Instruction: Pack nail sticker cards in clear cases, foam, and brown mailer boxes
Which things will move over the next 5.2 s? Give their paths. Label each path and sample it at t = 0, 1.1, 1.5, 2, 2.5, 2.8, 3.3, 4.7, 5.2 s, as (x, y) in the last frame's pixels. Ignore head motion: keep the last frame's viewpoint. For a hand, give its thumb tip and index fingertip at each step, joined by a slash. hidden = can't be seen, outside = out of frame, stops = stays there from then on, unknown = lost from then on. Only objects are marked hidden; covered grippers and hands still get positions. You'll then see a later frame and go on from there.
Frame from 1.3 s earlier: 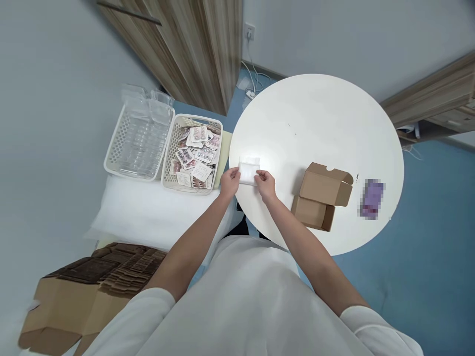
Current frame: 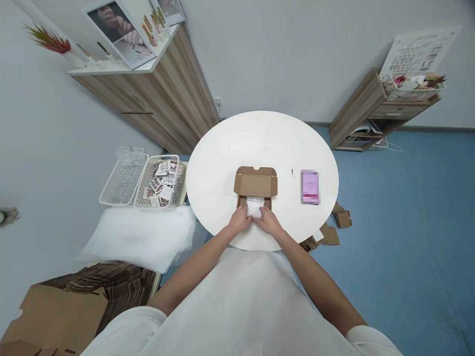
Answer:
brown cardboard mailer box: (255, 192) (256, 191) (253, 194) (251, 201) (251, 206) stops
left hand: (251, 217)/(251, 209) (232, 176)/(243, 182) (222, 178)/(241, 180) (231, 195)/(240, 193) (239, 215)/(239, 206) (240, 215)/(239, 206) (239, 225)/(235, 205) (231, 206)/(234, 198) (228, 202)/(232, 200)
right hand: (255, 218)/(256, 210) (280, 174)/(267, 181) (285, 180)/(271, 181) (274, 197)/(266, 194) (263, 216)/(265, 206) (262, 219)/(265, 209) (260, 226)/(265, 210) (269, 202)/(267, 199) (268, 205)/(267, 202)

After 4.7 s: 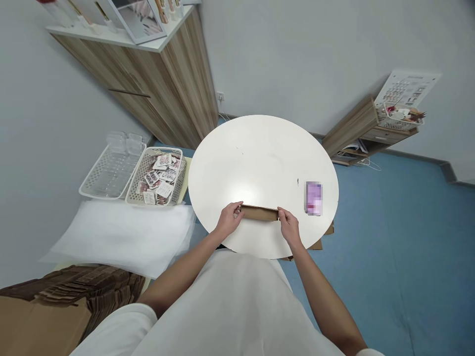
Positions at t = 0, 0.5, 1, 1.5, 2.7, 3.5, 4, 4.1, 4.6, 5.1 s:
brown cardboard mailer box: (260, 213) (259, 214) (257, 214) (260, 218) (259, 228) (344, 261) (336, 251) (336, 251) hidden hidden
left hand: (242, 212)/(244, 203) (240, 207)/(242, 205) (239, 215)/(241, 204) (241, 223)/(244, 210) (249, 232)/(245, 218) (343, 267)/(335, 242) (329, 260)/(324, 245) (324, 259)/(319, 245) (251, 255)/(246, 242) (168, 267)/(167, 255)
right hand: (281, 211)/(277, 208) (280, 214)/(277, 210) (277, 220)/(277, 210) (280, 229)/(279, 216) (268, 242)/(276, 233) (362, 285)/(364, 277) (348, 280)/(351, 270) (343, 275)/(342, 263) (272, 257)/(266, 249) (194, 259)/(191, 251)

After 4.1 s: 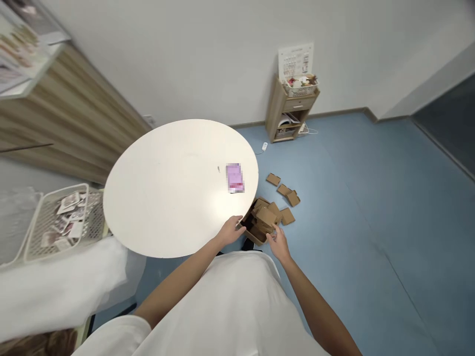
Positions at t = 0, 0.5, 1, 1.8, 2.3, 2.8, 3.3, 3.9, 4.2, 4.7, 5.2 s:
nail sticker card with purple nails: hidden hidden hidden (42, 231) (49, 230) (39, 235) (1, 256) (24, 277) (64, 265) (120, 238) (154, 229)
left hand: (245, 228)/(243, 218) (162, 256)/(162, 245) (68, 310)/(73, 297) (48, 242)/(50, 239) (60, 234)/(63, 229) (51, 240)/(50, 236) (9, 263)/(6, 256) (14, 278)/(28, 266) (60, 263)/(74, 253) (114, 234)/(122, 229) (151, 228)/(156, 231)
right hand: (269, 234)/(271, 224) (182, 248)/(181, 244) (87, 287)/(90, 281) (50, 233)/(57, 226) (56, 233)/(63, 226) (48, 234)/(59, 230) (19, 258)/(32, 249) (48, 273)/(69, 257) (76, 264)/(96, 253) (132, 233)/(140, 229) (157, 219)/(163, 210)

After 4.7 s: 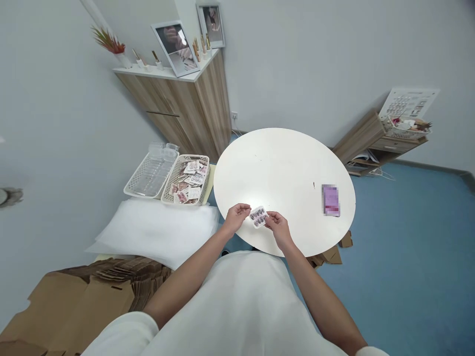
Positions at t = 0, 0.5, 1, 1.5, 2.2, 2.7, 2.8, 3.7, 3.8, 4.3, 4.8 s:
nail sticker card with purple nails: (258, 217) (280, 221) (280, 208) (257, 207) (247, 209) (243, 205) (239, 202) (227, 188) stops
left hand: (251, 210)/(251, 208) (274, 218)/(273, 221) (274, 211)/(273, 209) (250, 209)/(248, 203) (244, 217)/(243, 206) (238, 216)/(238, 203) (235, 213)/(234, 200) (221, 199)/(221, 186) (221, 198)/(220, 186) (206, 220)/(205, 211) (176, 232)/(176, 224)
right hand: (266, 217)/(266, 214) (282, 212)/(280, 205) (285, 212)/(286, 215) (264, 208)/(265, 206) (251, 217)/(253, 208) (246, 215)/(250, 206) (243, 213)/(247, 204) (228, 199)/(234, 189) (229, 199)/(235, 190) (229, 215)/(229, 207) (191, 217)/(193, 215)

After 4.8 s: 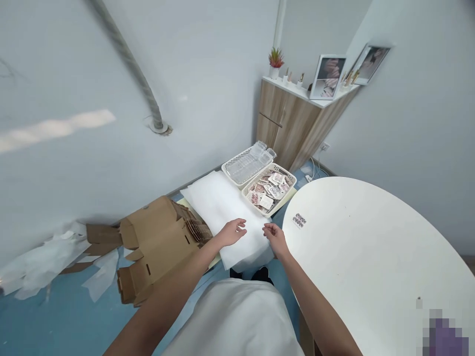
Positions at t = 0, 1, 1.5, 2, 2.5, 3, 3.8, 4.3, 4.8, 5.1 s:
clear hinged plastic case: hidden (265, 153) (264, 155) (264, 156) (259, 160) (259, 202) (383, 312) outside outside outside
left hand: (246, 229)/(247, 221) (262, 162)/(260, 161) (265, 164)/(262, 161) (262, 164)/(260, 160) (254, 166)/(249, 164) (252, 199)/(248, 195) (383, 310)/(377, 287) outside/(469, 343) (457, 351)/(438, 320) outside/(446, 318)
right hand: (265, 227)/(264, 224) (269, 162)/(271, 158) (266, 162)/(270, 157) (265, 162)/(268, 158) (263, 166)/(267, 161) (265, 214)/(271, 202) (375, 353)/(391, 315) outside outside outside

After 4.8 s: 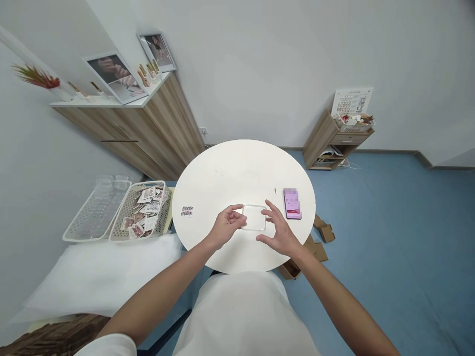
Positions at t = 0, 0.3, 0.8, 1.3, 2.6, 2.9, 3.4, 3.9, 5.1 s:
nail sticker card with purple nails: (187, 211) (187, 211) (187, 211) (187, 211) (187, 211) (187, 211) (187, 211) (186, 212) (215, 216)
clear hinged plastic case: (254, 218) (256, 217) (258, 218) (250, 210) (248, 227) (249, 223) stops
left hand: (246, 219)/(245, 208) (250, 235)/(247, 203) (254, 235)/(249, 208) (248, 233)/(241, 210) (243, 247)/(242, 237) (244, 244)/(244, 232) (216, 247)/(220, 239) (181, 221)/(180, 208) (210, 226)/(212, 208)
right hand: (259, 237)/(261, 213) (262, 233)/(260, 212) (264, 232)/(263, 213) (260, 211)/(258, 205) (255, 245)/(256, 235) (256, 241)/(256, 232) (252, 243)/(253, 237) (198, 222)/(200, 211) (222, 226)/(221, 208)

